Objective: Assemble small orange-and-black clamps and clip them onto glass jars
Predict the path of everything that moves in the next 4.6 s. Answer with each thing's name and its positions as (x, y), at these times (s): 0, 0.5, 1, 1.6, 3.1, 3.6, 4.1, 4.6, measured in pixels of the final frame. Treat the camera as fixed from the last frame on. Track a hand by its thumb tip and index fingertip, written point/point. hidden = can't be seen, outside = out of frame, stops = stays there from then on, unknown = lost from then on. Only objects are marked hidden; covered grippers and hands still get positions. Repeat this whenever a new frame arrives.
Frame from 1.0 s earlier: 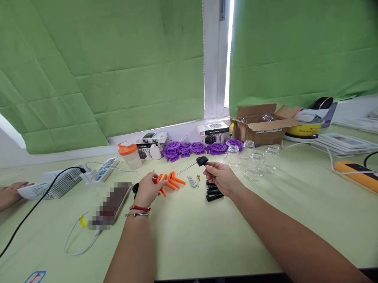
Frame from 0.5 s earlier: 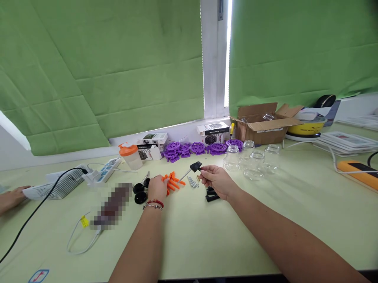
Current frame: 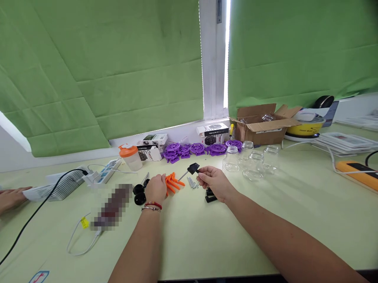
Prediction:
black clamp head with metal rod: (193, 168) (158, 206) (155, 198) (154, 198) (174, 188) (185, 192) stops
left hand: (165, 175)/(164, 183) (165, 203)/(160, 197) (158, 196)/(155, 199) (159, 191)/(150, 195) (177, 183)/(178, 181) (195, 192)/(193, 189) stops
right hand: (197, 175)/(199, 173) (179, 220)/(173, 209) (184, 228)/(178, 221) (203, 247)/(192, 227) (201, 176)/(201, 178) (215, 188)/(215, 186) stops

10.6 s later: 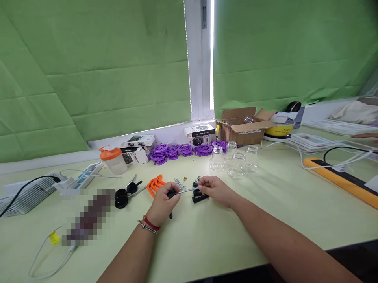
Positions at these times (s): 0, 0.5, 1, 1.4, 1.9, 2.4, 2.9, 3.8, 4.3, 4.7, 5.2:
black clamp head with metal rod: (171, 194) (172, 196) (171, 196) (170, 196) (141, 166) (141, 172) (138, 174) stops
black clamp head with metal rod: (132, 188) (132, 188) (132, 188) (132, 188) (132, 187) (132, 186) (132, 185) (157, 177) (165, 185) (170, 188) (172, 191)
left hand: (180, 195)/(180, 193) (179, 196)/(180, 194) (180, 197)/(181, 194) (180, 196)/(181, 194) (148, 166)/(147, 166) (147, 173)/(145, 170) (138, 191)/(136, 184) (161, 179)/(159, 172) (170, 180)/(170, 178) (178, 191)/(177, 189) (179, 195)/(179, 188)
right hand: (198, 187)/(200, 190) (199, 188)/(202, 193) (199, 191)/(200, 194) (197, 188)/(198, 192) (200, 182)/(198, 182) (199, 184)/(198, 184) (199, 186)/(198, 186) (191, 179)/(187, 178) (190, 177)/(188, 178) (199, 178)/(199, 177) (200, 183)/(200, 181)

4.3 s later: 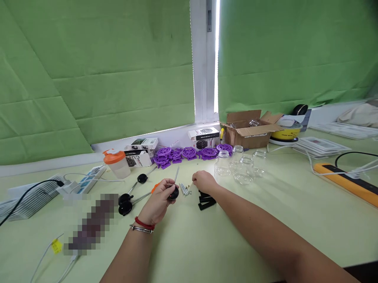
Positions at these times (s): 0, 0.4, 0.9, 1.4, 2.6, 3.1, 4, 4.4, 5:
black clamp head with metal rod: (173, 192) (177, 195) (179, 198) (179, 197) (179, 197) (178, 195) stops
left hand: (176, 185)/(176, 184) (185, 198)/(184, 195) (185, 202)/(185, 194) (185, 201)/(186, 194) (184, 201)/(186, 195) (182, 192)/(185, 190) stops
right hand: (195, 181)/(193, 183) (206, 183)/(206, 183) (207, 189)/(207, 187) (207, 187)/(208, 186) (206, 189)/(209, 192) (206, 187)/(207, 188) (206, 184)/(209, 189) (206, 182)/(206, 187) (205, 186)/(207, 187)

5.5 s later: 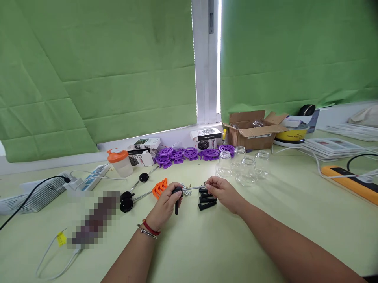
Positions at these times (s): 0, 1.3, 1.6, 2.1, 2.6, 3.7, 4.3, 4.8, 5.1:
black clamp head with metal rod: (177, 193) (141, 180) stops
black clamp head with metal rod: (126, 197) hidden hidden (125, 196) (128, 193) (165, 189) (177, 192) stops
left hand: (181, 191)/(184, 189) (149, 173)/(144, 175) (149, 177)/(144, 180) (137, 195)/(131, 195) (130, 189)/(129, 190) (166, 186)/(167, 182) (177, 188)/(180, 186) stops
right hand: (205, 185)/(207, 188) (210, 178)/(209, 185) (209, 179)/(209, 187) (208, 180)/(209, 188) (208, 182)/(208, 188) (199, 178)/(197, 177) (206, 186)/(207, 187) stops

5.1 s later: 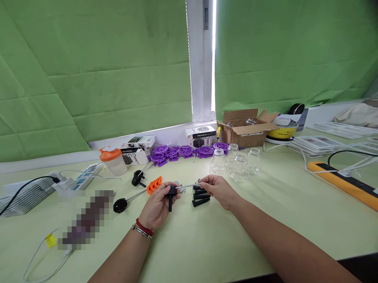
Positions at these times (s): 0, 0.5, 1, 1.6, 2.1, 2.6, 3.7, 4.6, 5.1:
right hand: (199, 184)/(201, 184) (199, 184)/(201, 185) (200, 182)/(203, 189) stops

